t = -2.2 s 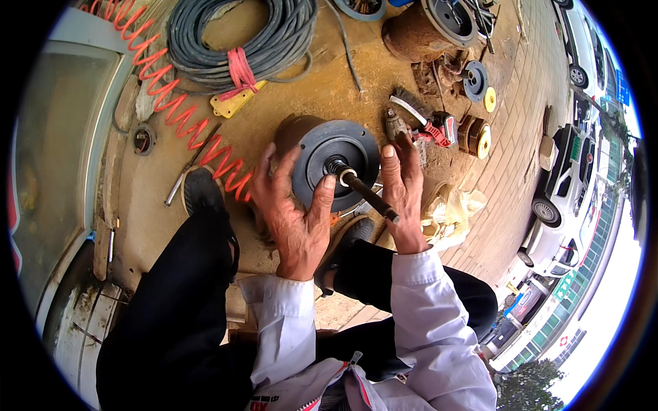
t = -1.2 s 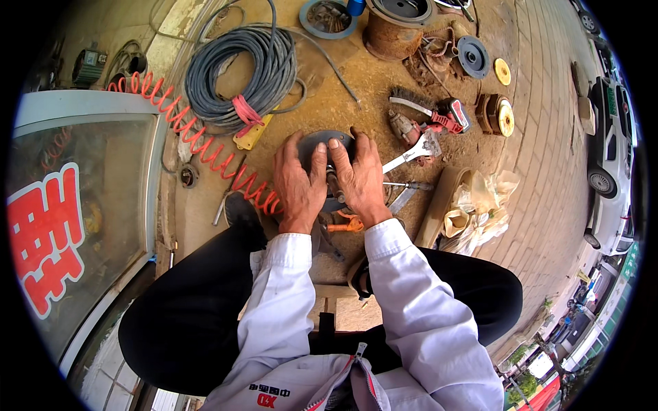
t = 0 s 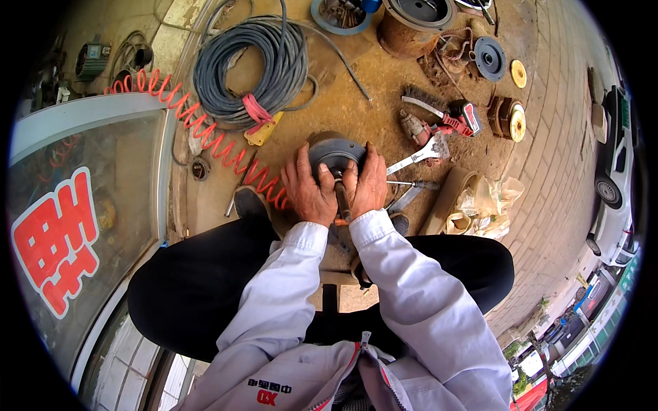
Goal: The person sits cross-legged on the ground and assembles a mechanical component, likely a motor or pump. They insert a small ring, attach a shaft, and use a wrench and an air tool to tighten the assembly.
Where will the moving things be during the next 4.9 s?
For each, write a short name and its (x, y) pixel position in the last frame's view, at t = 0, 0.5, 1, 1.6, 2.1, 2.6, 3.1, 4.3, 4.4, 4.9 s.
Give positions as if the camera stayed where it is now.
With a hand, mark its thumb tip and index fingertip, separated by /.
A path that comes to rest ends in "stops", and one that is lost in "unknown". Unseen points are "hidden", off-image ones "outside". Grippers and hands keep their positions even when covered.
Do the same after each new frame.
left hand: (324, 165)/(304, 145) (322, 167)/(306, 144) (322, 161)/(303, 139) (318, 186)/(325, 164) (323, 177)/(323, 170) (322, 176)/(320, 171) (318, 185)/(322, 174) (322, 179)/(321, 172) (323, 181)/(322, 172) (326, 177)/(327, 159)
right hand: (348, 165)/(371, 145) (351, 168)/(373, 145) (349, 158)/(370, 141) (341, 185)/(339, 173) (343, 181)/(341, 176) (345, 182)/(341, 177) (343, 188)/(342, 182) (349, 188)/(349, 185) (365, 190)/(366, 189) (455, 241)/(459, 239)

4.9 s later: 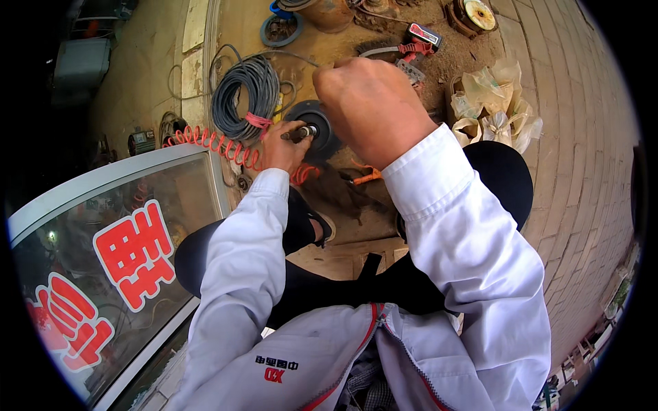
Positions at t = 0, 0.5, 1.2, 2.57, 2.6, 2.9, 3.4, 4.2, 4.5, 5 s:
flat screwdriver with black handle: (406, 117) (406, 117) (406, 117) (406, 117) (406, 117) (406, 117) (398, 122) (406, 54) (447, 14) (454, 54)
brown rag: (339, 191) (339, 191) (339, 191) (366, 222) (372, 225) (376, 234) (378, 238) (356, 207) (366, 233) (366, 233)
left hand: (309, 138)/(303, 125) (296, 134)/(290, 120) (289, 134)/(280, 116) (363, 230)/(359, 217) (368, 238)/(365, 225) (367, 225)/(368, 218) (389, 208)/(387, 205) (387, 212)/(388, 206) (326, 280)/(315, 266) (263, 209)/(257, 208)
right hand: (333, 100)/(338, 97) (355, 122)/(364, 107) (354, 141)/(375, 123) (407, 142)/(407, 123) (409, 141)/(409, 123) (419, 137)/(427, 123) (423, 124)/(422, 116) (437, 77)/(443, 67) (490, 37)/(496, 25) (489, 73)/(497, 61)

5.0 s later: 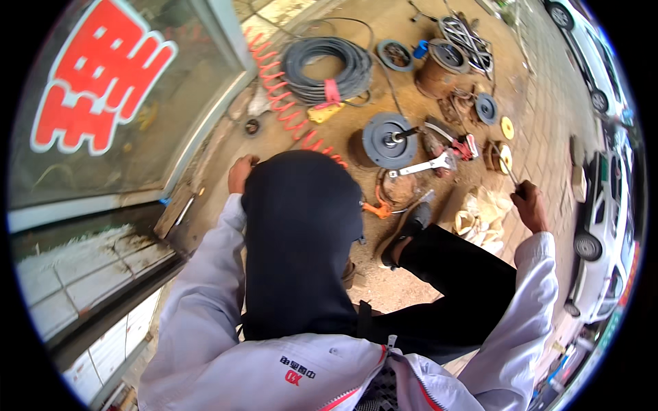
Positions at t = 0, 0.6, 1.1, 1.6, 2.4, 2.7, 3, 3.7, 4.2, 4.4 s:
flat screwdriver with black handle: (510, 174) (483, 165) (489, 177) (470, 183) (438, 181) (425, 179) (452, 176) (428, 168) (405, 169) (405, 169)
thin metal file with silver handle: hidden (273, 157) (284, 140) (324, 81) (353, 160) (356, 159) (340, 137) (316, 124) (308, 131) (306, 131)
left hand: (261, 165)/(256, 159) (261, 169)/(256, 163) (201, 130)/(199, 130) (322, 106)/(314, 114) (342, 173)/(334, 190) (345, 170)/(335, 186) (340, 149)/(316, 156) (316, 134)/(303, 128) (314, 130)/(287, 122) (311, 130)/(285, 123)
right hand: (515, 196)/(521, 193) (494, 196)/(500, 193) (490, 195)/(494, 187) (477, 191)/(481, 185) (439, 195)/(439, 194) (422, 196)/(424, 196) (445, 184)/(458, 188) (430, 186)/(437, 188) (413, 185)/(422, 186) (413, 185)/(421, 186)

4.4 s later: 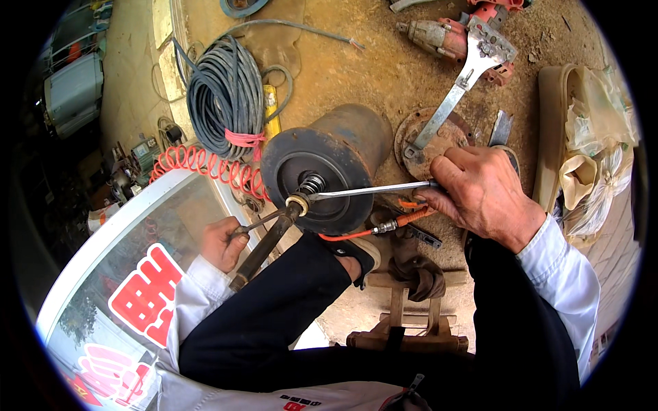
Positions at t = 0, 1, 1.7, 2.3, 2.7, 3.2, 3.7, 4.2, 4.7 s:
flat screwdriver with black handle: (386, 189) (391, 184) (424, 172) (454, 161) (461, 160) (464, 162) (477, 160) (438, 164) (400, 172)
thin metal file with silver handle: (255, 224) (255, 207) (264, 211) (261, 216) (262, 217) (279, 209) (293, 204) (306, 197) (296, 197)
left hand: (248, 235)/(234, 240) (242, 227)/(235, 231) (256, 229)/(253, 220) (261, 232)/(256, 221) (262, 232)/(253, 220) (278, 227)/(267, 213) (290, 218)/(280, 213) (295, 213)/(278, 211) (288, 212)/(279, 206)
right hand: (425, 196)/(449, 177) (434, 193)/(456, 183) (470, 168)/(478, 164) (444, 173)/(460, 159) (449, 170)/(465, 157) (453, 168)/(466, 160) (470, 168)/(476, 164) (450, 176)/(463, 172) (438, 181)/(453, 177)

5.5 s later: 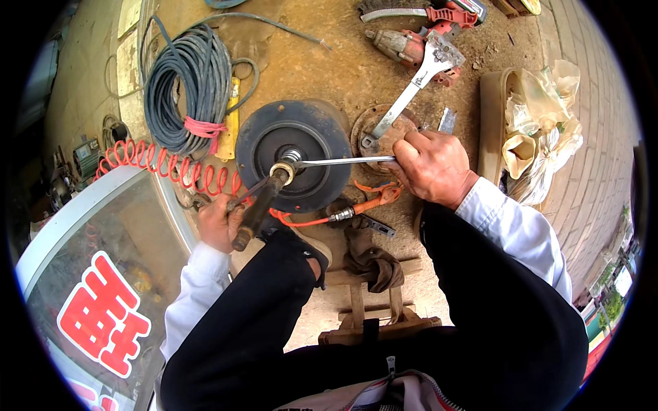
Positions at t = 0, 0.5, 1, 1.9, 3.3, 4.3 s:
flat screwdriver with black handle: (355, 160) (356, 160) (357, 159) (355, 156) (441, 140) (429, 143)
thin metal file with silver handle: (245, 196) (247, 195) (250, 199) (257, 195) (261, 202) (273, 200)
left hand: (242, 205)/(234, 202) (244, 204)/(237, 202) (249, 210)/(242, 210) (260, 203)/(255, 204) (258, 222)/(247, 219) (265, 222)/(256, 219)
right hand: (392, 165)/(408, 157) (392, 165)/(406, 155) (391, 166)/(408, 160) (387, 164)/(403, 155) (428, 149)/(440, 149) (421, 155)/(428, 150)

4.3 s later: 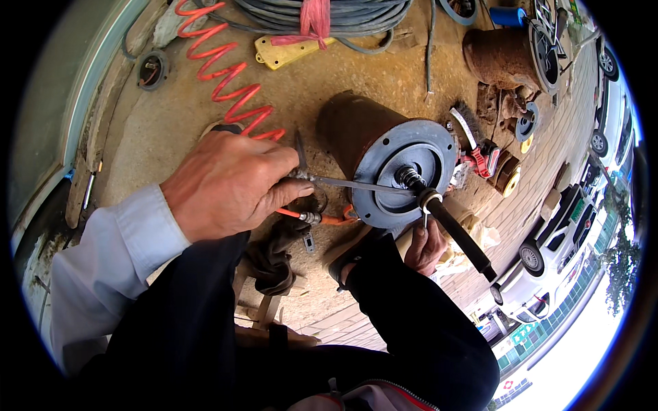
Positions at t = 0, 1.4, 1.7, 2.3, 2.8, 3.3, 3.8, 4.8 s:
flat screwdriver with black handle: (426, 221) (362, 186) (361, 188) (359, 186) (365, 178) (405, 160) (454, 163) (443, 196)
thin metal file with silver handle: (334, 182) hidden hidden hidden hidden (214, 75) (168, 144) hidden
left hand: (290, 191)/(274, 176) (259, 161)/(240, 152) (260, 161)/(242, 152) (270, 168)/(241, 152) (250, 159)/(261, 154) (194, 111)/(187, 126) (167, 167)/(155, 174) (435, 221)/(403, 181)
right hand: (418, 225)/(416, 222) (399, 221)/(408, 224) (397, 221)/(407, 225) (395, 218)/(406, 221) (399, 210)/(409, 216) (409, 195)/(406, 197) (422, 221)/(455, 188) (428, 171)/(381, 155)

